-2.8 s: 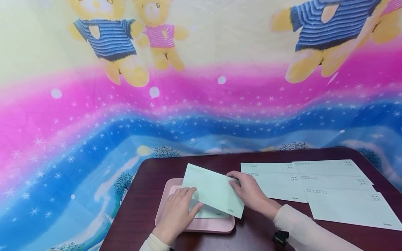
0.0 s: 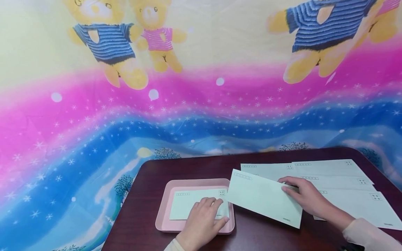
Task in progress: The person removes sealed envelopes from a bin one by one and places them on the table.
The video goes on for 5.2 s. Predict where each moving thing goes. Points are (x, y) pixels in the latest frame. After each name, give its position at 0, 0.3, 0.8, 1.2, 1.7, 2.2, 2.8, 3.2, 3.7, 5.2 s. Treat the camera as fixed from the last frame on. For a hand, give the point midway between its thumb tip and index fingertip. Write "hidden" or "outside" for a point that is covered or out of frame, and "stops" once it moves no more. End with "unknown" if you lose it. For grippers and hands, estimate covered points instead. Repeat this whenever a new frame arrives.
pale green envelope: (266, 197) (272, 198) (277, 204) (278, 203) (278, 202) (278, 200) stops
left hand: (227, 210) (229, 212) (233, 214) (237, 215) (240, 214) (242, 213) (244, 212) (244, 212) (241, 210) (223, 207)
right hand: (282, 186) (288, 187) (292, 191) (290, 189) (289, 188) (287, 186) (286, 184) (284, 184) (275, 184) (244, 195)

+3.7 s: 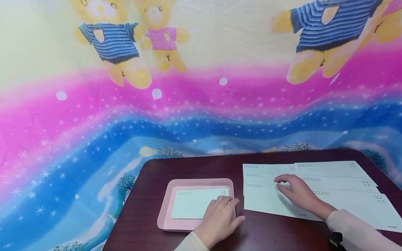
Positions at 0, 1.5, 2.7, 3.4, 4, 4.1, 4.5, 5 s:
left hand: (243, 210) (225, 207) (207, 209) (204, 205) (203, 203) stops
right hand: (277, 184) (247, 195) (222, 205) (215, 204) (212, 204) (212, 201) (215, 195) (215, 190)

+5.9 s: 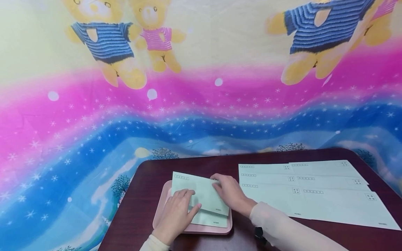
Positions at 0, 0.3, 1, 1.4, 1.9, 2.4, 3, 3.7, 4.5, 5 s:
pale green envelope: (200, 193) (201, 191) (214, 191) (222, 191) (230, 192) (241, 191) (258, 191) (274, 198) (298, 209) (309, 217)
left hand: (199, 199) (200, 199) (204, 197) (208, 199) (211, 201) (215, 201) (220, 204) (229, 206) (235, 210) (238, 212)
right hand: (212, 183) (214, 181) (229, 180) (236, 180) (247, 180) (259, 179) (276, 179) (291, 185) (315, 196) (324, 201)

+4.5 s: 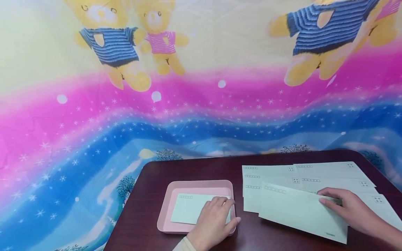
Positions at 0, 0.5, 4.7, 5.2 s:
pale green envelope: (302, 211) (313, 219) (358, 226) (358, 226)
left hand: (239, 211) (241, 213) (269, 224) (266, 222)
right hand: (320, 198) (329, 203) unknown

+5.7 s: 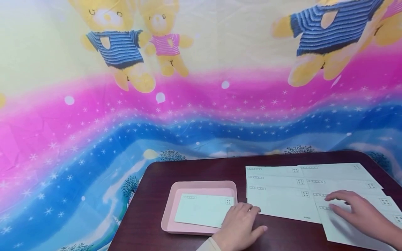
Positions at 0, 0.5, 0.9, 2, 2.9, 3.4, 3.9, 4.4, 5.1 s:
left hand: (265, 220) (260, 217) (254, 214) (230, 210) (210, 212) (203, 211) stops
right hand: (329, 205) (313, 206) (300, 207) (267, 208) (235, 205) (222, 210) (220, 213) (219, 203) (219, 196)

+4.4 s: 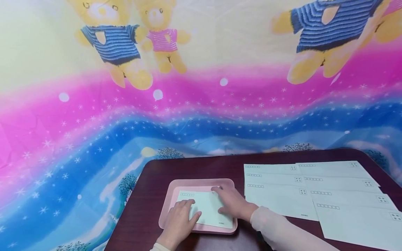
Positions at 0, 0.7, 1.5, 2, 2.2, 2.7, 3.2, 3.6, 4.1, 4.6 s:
pale green envelope: (204, 208) (203, 205) (204, 199) (204, 195) (205, 193) (207, 191) (212, 188) (216, 188) (224, 188) (229, 187)
left hand: (200, 208) (199, 208) (196, 204) (195, 203) (195, 201) (194, 199) (195, 197) (196, 197) (199, 197) (202, 198)
right hand: (217, 201) (218, 194) (218, 188) (220, 186) (221, 185) (223, 182) (230, 179) (235, 180) (243, 179) (250, 178)

